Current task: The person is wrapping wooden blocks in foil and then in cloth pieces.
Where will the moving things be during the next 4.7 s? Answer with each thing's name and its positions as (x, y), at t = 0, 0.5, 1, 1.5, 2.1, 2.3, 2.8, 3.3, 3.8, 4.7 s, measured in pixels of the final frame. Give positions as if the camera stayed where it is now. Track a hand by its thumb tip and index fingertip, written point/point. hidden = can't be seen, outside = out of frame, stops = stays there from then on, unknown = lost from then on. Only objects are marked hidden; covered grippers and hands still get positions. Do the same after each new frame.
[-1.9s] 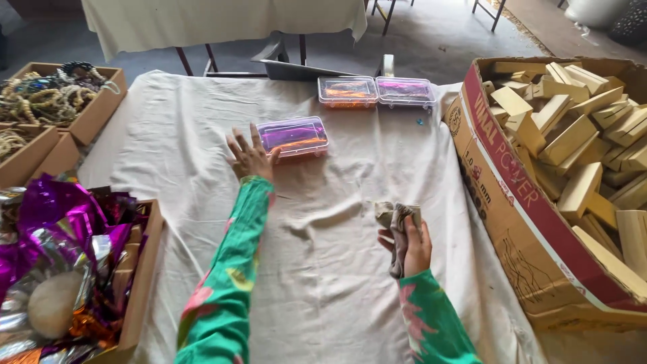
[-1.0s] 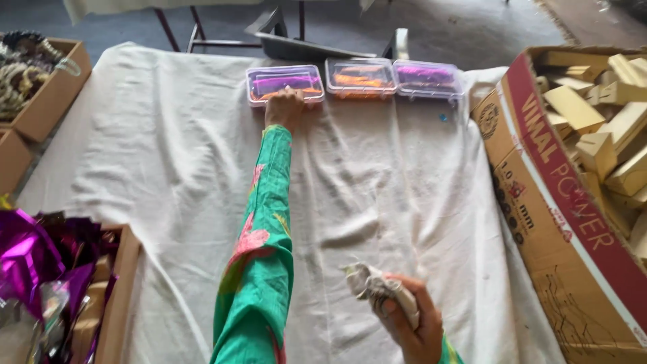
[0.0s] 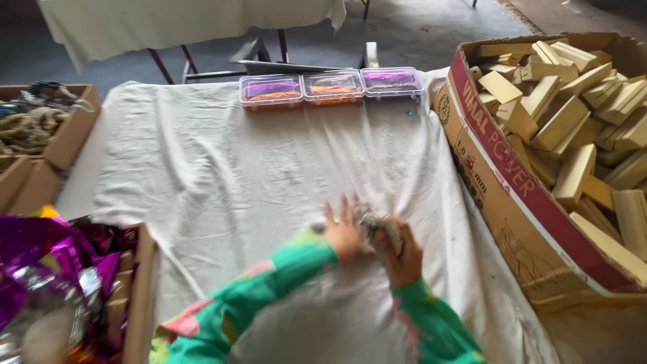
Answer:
grey patterned cloth rag: (377, 226) (391, 223) (339, 239) (346, 237) (339, 239) (341, 243) (343, 232) (353, 231) (355, 234) (314, 212)
grooved wooden block: hidden hidden hidden hidden hidden hidden hidden (550, 97) (486, 142) (345, 240)
left hand: (375, 246)/(367, 206) (395, 359)/(401, 346) (329, 229)/(332, 225) (334, 230)/(335, 225) (329, 226)/(330, 226) (335, 233)/(333, 227) (344, 235)/(326, 213) (356, 240)/(348, 223) (351, 235)/(345, 218) (304, 207)/(286, 199)
right hand: (381, 233)/(386, 220) (398, 221)/(395, 218) (520, 316)/(505, 300) (535, 333)/(537, 324) outside (558, 107)/(570, 96) (539, 114)/(585, 92) (533, 121)/(565, 96) (563, 100)/(556, 103) (343, 193)/(343, 177)

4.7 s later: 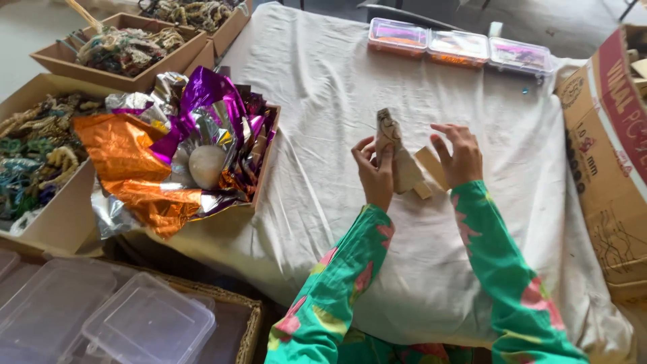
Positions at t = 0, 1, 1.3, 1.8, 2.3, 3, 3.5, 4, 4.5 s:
grey patterned cloth rag: (396, 154) (458, 150) (461, 150) (460, 144) (429, 154) (417, 147) (445, 155) (451, 157) (440, 152)
grooved wooden block: (419, 185) (398, 168) (404, 155) (394, 132) (422, 142) (410, 128) (418, 158) (441, 154) (418, 149)
left hand: (389, 146)/(373, 138) (385, 175)/(386, 161) (399, 161)/(394, 150) (381, 127)/(384, 133) (416, 150)/(413, 146) (410, 160)/(395, 120) (406, 155)/(409, 145) (435, 181)/(436, 162) (410, 152)/(400, 119)
right hand: (428, 141)/(431, 127) (470, 146)/(474, 131) (465, 157)/(466, 143) (432, 143)/(431, 129) (434, 143)/(433, 130) (420, 141)/(420, 129) (439, 142)/(440, 143) (432, 143)/(431, 137) (440, 144)/(436, 143)

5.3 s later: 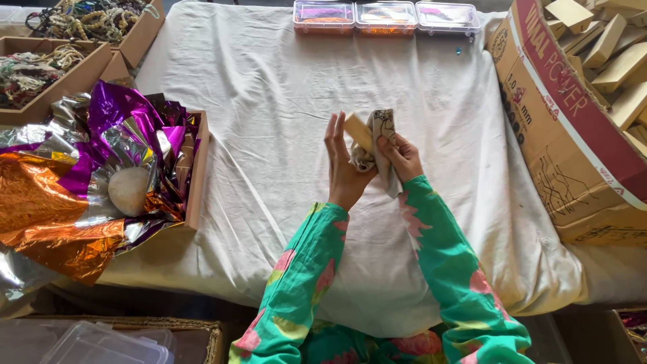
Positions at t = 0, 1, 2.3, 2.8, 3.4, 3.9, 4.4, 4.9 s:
grey patterned cloth rag: (382, 145) (382, 145) (416, 136) (383, 147) (423, 134) (420, 139) (414, 143) (387, 148)
grooved wooden block: (360, 133) (354, 137) (406, 160) (357, 145) (405, 120) (397, 126) (387, 155) (366, 137)
left hand: (382, 161)/(342, 116) (366, 154)/(333, 116) (394, 179)/(389, 156) (376, 159)/(338, 118) unknown
right hand: (384, 141)/(379, 132) (382, 142)/(378, 136) (428, 125)/(426, 122) (383, 144)/(379, 137) (428, 128)/(425, 127) (422, 131)/(423, 129) (410, 144)/(409, 138) (386, 148)/(385, 137)

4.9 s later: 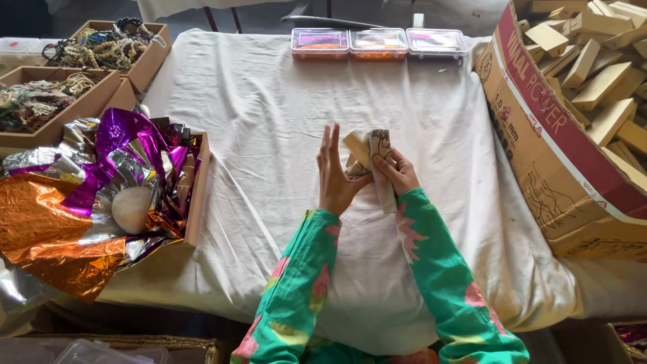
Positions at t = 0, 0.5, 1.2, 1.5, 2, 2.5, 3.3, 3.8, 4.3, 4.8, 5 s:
grey patterned cloth rag: (380, 160) (396, 152) (391, 161) (387, 152) (398, 154) (381, 157) (389, 152) (392, 152) (370, 170) (381, 161) (406, 145)
grooved wooden block: (359, 149) (380, 169) (383, 145) (368, 152) (379, 153) (369, 138) (375, 143) (364, 155) (325, 142) (319, 154) (317, 159)
grooved wooden block: (364, 166) (364, 166) (364, 166) (364, 166) (364, 166) (364, 166) hidden hidden (353, 164) (351, 165) (348, 145)
left hand: (373, 174)/(338, 127) (372, 167)/(367, 161) (383, 184)/(352, 137) (380, 178)/(349, 133) (371, 166)/(363, 153) (374, 173)/(344, 134) (383, 179)/(368, 147) (369, 164)/(364, 153) (332, 145)/(317, 138) (355, 160)/(346, 138) (347, 152)/(338, 146)
right hand: (379, 159)/(378, 149) (403, 144)/(402, 136) (408, 145)/(388, 137) (384, 153)/(381, 146) (412, 141)/(408, 134) (380, 153)/(375, 148) (394, 147)/(384, 139) (389, 148)/(388, 145) (364, 172)/(369, 157) (373, 164)/(376, 156) (403, 140)/(401, 138)

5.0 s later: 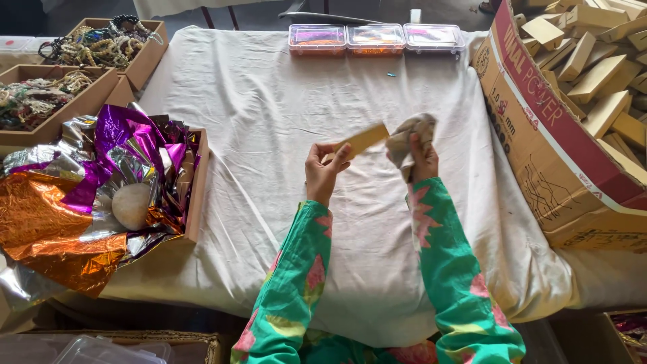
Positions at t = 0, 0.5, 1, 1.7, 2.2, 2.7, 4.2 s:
grey patterned cloth rag: (408, 142) (413, 145) (369, 159) (408, 143) (377, 159) (421, 148) (387, 155)
grooved wooden block: (323, 156) (317, 168) stops
grooved wooden block: (361, 142) (396, 165) (343, 136) (391, 158) (352, 146) (401, 169) (374, 163)
left hand: (350, 150)/(341, 143) (386, 181)/(385, 169) (360, 164)/(337, 125) (390, 188)/(379, 146) (369, 169)/(337, 125) (390, 185)/(387, 159) (391, 187)/(366, 131)
right hand: (406, 137)/(404, 135) (413, 137)/(410, 135) (367, 158)/(365, 146) (412, 141)/(400, 141) (371, 157)/(368, 149) (419, 141)/(412, 141) (387, 155)/(369, 154)

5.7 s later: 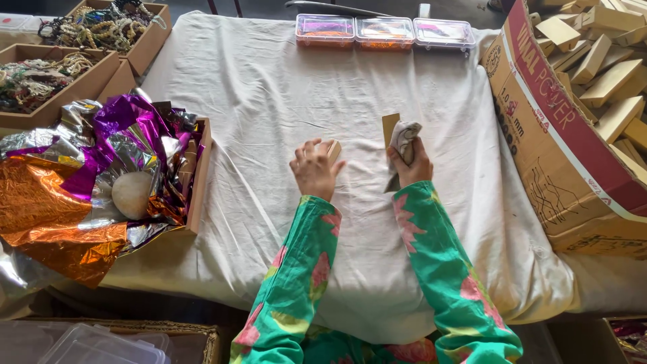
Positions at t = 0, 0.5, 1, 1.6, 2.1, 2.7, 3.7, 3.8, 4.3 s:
grey patterned cloth rag: (403, 147) (390, 152) (400, 159) (383, 165) (462, 157) stops
grooved wooden block: (331, 154) (374, 154) (405, 146) (359, 149) (344, 146) (353, 158) (375, 169) (374, 164) (371, 169)
grooved wooden block: (391, 134) (385, 148) (379, 162) (379, 162) (379, 162) (373, 155) (395, 172) (393, 168) (377, 166)
left hand: (350, 165)/(334, 140) (370, 159)/(353, 131) (390, 175)/(374, 137) (366, 156)/(350, 136) (346, 144)/(334, 132) (356, 154)/(346, 144) (384, 177)/(362, 136) (383, 178)/(360, 136) (354, 179)/(353, 156)
right hand: (390, 149)/(400, 138) (398, 145)/(389, 142) (415, 143)/(394, 139) (381, 157)/(380, 149) (393, 150)/(419, 131) (368, 169)/(380, 138) (381, 168)/(386, 138) (386, 163)/(389, 137) (384, 174)/(386, 154)

